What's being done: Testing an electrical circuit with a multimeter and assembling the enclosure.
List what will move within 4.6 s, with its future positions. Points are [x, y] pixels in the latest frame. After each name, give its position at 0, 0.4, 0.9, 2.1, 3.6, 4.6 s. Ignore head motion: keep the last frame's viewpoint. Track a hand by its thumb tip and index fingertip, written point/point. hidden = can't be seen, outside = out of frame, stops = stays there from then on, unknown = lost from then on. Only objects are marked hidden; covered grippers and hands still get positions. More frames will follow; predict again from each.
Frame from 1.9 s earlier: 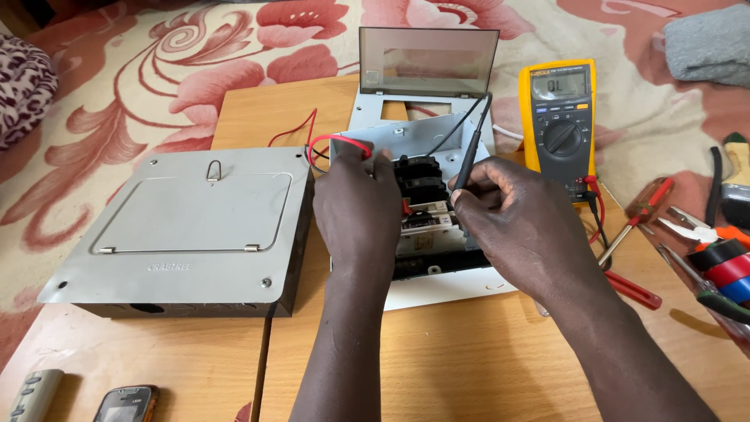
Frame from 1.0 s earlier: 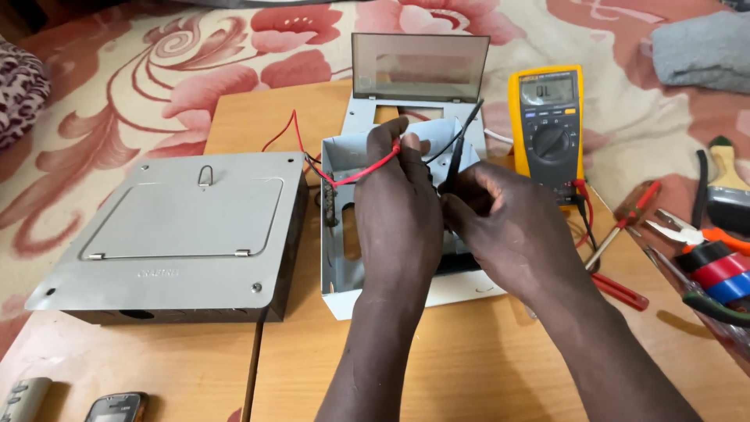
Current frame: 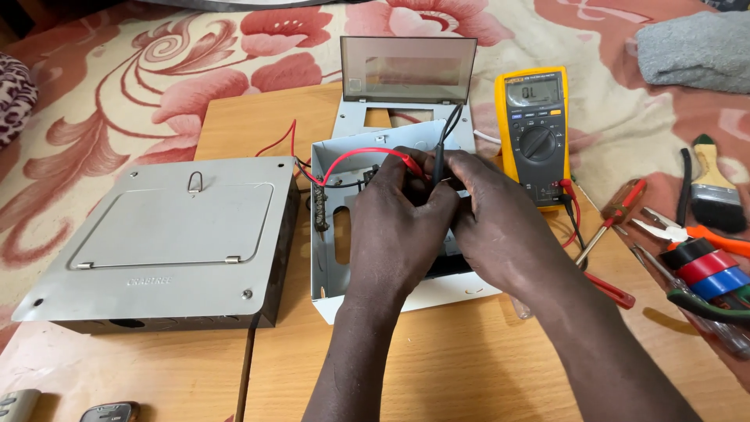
red multimeter probe with lead: [412, 165] [411, 162] [460, 156] [453, 153] [447, 157] [451, 161]
black multimeter probe with lead: [438, 164] [440, 163] [437, 162] [438, 173] [436, 172] [464, 189]
left hand: [440, 192]/[438, 190] [452, 172]/[410, 165] [440, 184]/[436, 198] [426, 211]/[428, 206] [425, 209]/[431, 207] [469, 258]/[426, 200]
right hand: [460, 206]/[414, 169] [437, 193]/[412, 165] [440, 183]/[456, 172] [450, 175]/[453, 161] [448, 185]/[448, 178] [453, 158]/[459, 170]

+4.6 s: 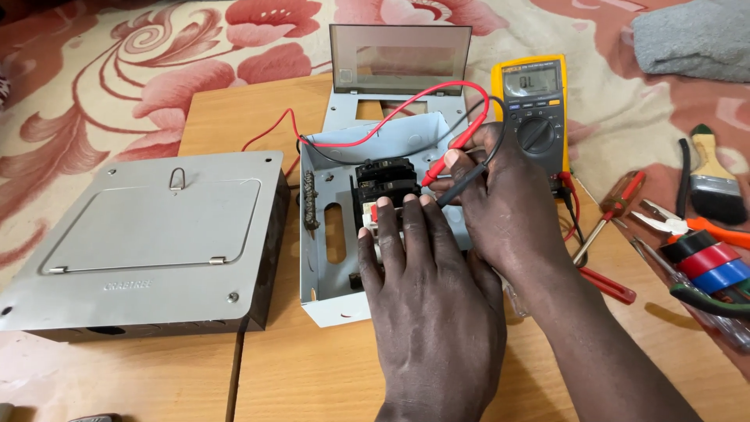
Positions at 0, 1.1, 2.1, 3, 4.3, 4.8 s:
open light-blue metal breaker enclosure: [396, 213] [396, 213] [396, 213] [396, 213] [407, 187] [408, 176]
red multimeter probe with lead: [449, 155] [440, 158] [443, 165] [246, 160] hidden hidden
black multimeter probe with lead: [463, 184] [457, 184] [347, 168] [256, 157] hidden hidden
left hand: [470, 257]/[424, 196] [432, 217]/[431, 227] [355, 205]/[352, 208] [280, 163]/[319, 200] [282, 273]/[294, 270] [295, 245]/[294, 222]
right hand: [452, 152]/[457, 164] [444, 158]/[448, 164] [446, 161]/[450, 167] [413, 166]/[410, 166] [493, 175]/[506, 223] [495, 170]/[509, 218]

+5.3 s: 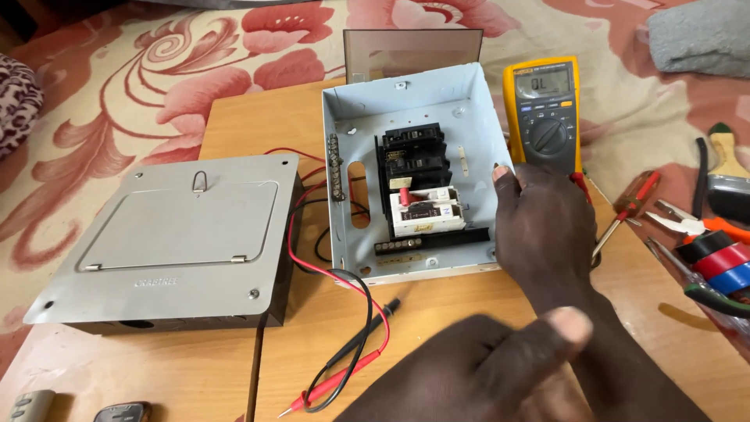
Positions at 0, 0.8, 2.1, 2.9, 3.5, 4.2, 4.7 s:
open light-blue metal breaker enclosure: [416, 176] [410, 167] [403, 159] [400, 152] [403, 150] [403, 156] [392, 169]
clear-handled tester screwdriver: hidden hidden hidden hidden [526, 295] [598, 115] [313, 123]
left hand: [434, 223]/[468, 306] [331, 211]/[336, 205] [304, 183]/[342, 170] [313, 189]/[355, 212] [324, 184]/[326, 236] [354, 199]/[345, 205] [335, 179]/[340, 229]
right hand: [495, 172]/[503, 216] [504, 167]/[498, 167] [502, 164]/[502, 167] [522, 142]/[539, 201] [495, 284]/[518, 281] [617, 88]/[635, 79] [337, 102]/[355, 73]

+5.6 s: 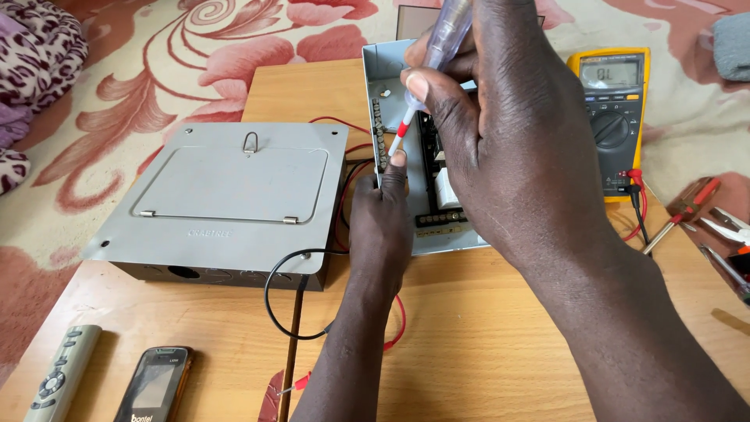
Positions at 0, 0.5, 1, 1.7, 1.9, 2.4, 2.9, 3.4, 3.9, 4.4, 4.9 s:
open light-blue metal breaker enclosure: [448, 147] [447, 147] [448, 148] [448, 148] [449, 148] [459, 146] [473, 143] [481, 137] stops
clear-handled tester screwdriver: [431, 64] [426, 68] [417, 70] [412, 78] [414, 78] [422, 75] [613, 79] [612, 140] [614, 138] [618, 142] [624, 142]
left hand: [395, 150]/[402, 198] [394, 147]/[403, 196] [393, 148]/[400, 196] [393, 148]/[402, 193] [395, 147]/[403, 194] [404, 161]/[398, 197] [414, 185]/[404, 186] [396, 162]/[401, 171] [385, 150]/[397, 159] [379, 147]/[403, 172] [381, 139]/[402, 178]
right hand: [422, 76]/[445, 44] [419, 78]/[435, 50] [405, 87]/[413, 44] [396, 98]/[402, 16] [396, 95]/[402, 8] [409, 99]/[419, 1] [617, 0]/[619, 21] [577, 101]/[583, 114] [587, 119]/[579, 114] [593, 117]/[592, 104] [598, 117]/[595, 106]

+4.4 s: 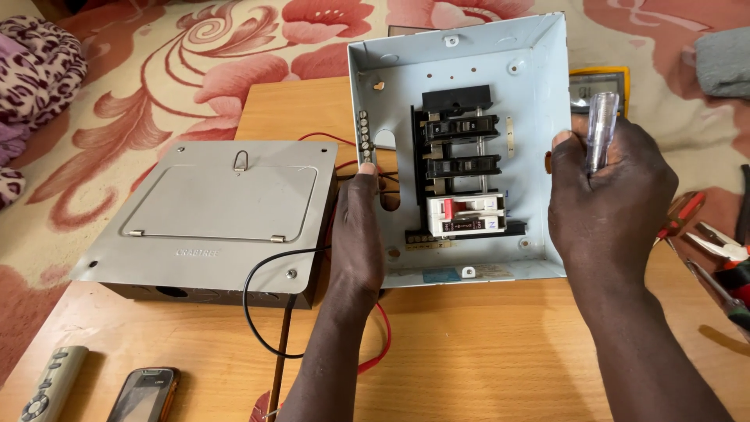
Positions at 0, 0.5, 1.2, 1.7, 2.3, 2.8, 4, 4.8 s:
left hand: [363, 168]/[389, 191] [364, 161]/[388, 197] [367, 173]/[386, 192] [367, 163]/[382, 204] [370, 186]/[387, 200] [369, 179]/[388, 197] [397, 204]/[388, 185] [387, 207]/[385, 190]

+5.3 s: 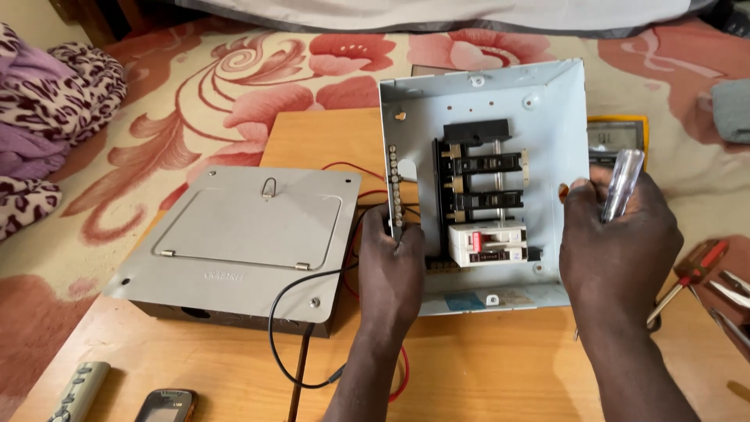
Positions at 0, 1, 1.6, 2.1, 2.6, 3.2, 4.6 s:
open light-blue metal breaker enclosure: [485, 191] [478, 195] [474, 203] [474, 207] [476, 208] [484, 201] [483, 190]
clear-handled tester screwdriver: [614, 209] [603, 208] [593, 205] [590, 206] [593, 206] [597, 313] [579, 349]
left hand: [411, 234]/[409, 227] [413, 237]/[409, 216] [413, 247]/[413, 237] [414, 246]/[405, 244] [413, 248]/[403, 243] [414, 246]/[405, 211] [398, 240]/[403, 219]
right hand: [586, 186]/[585, 176] [580, 193]/[577, 178] [573, 199]/[567, 188] [566, 199]/[563, 192] [567, 201]/[562, 194] [561, 202]/[570, 226] [470, 239]/[522, 203]

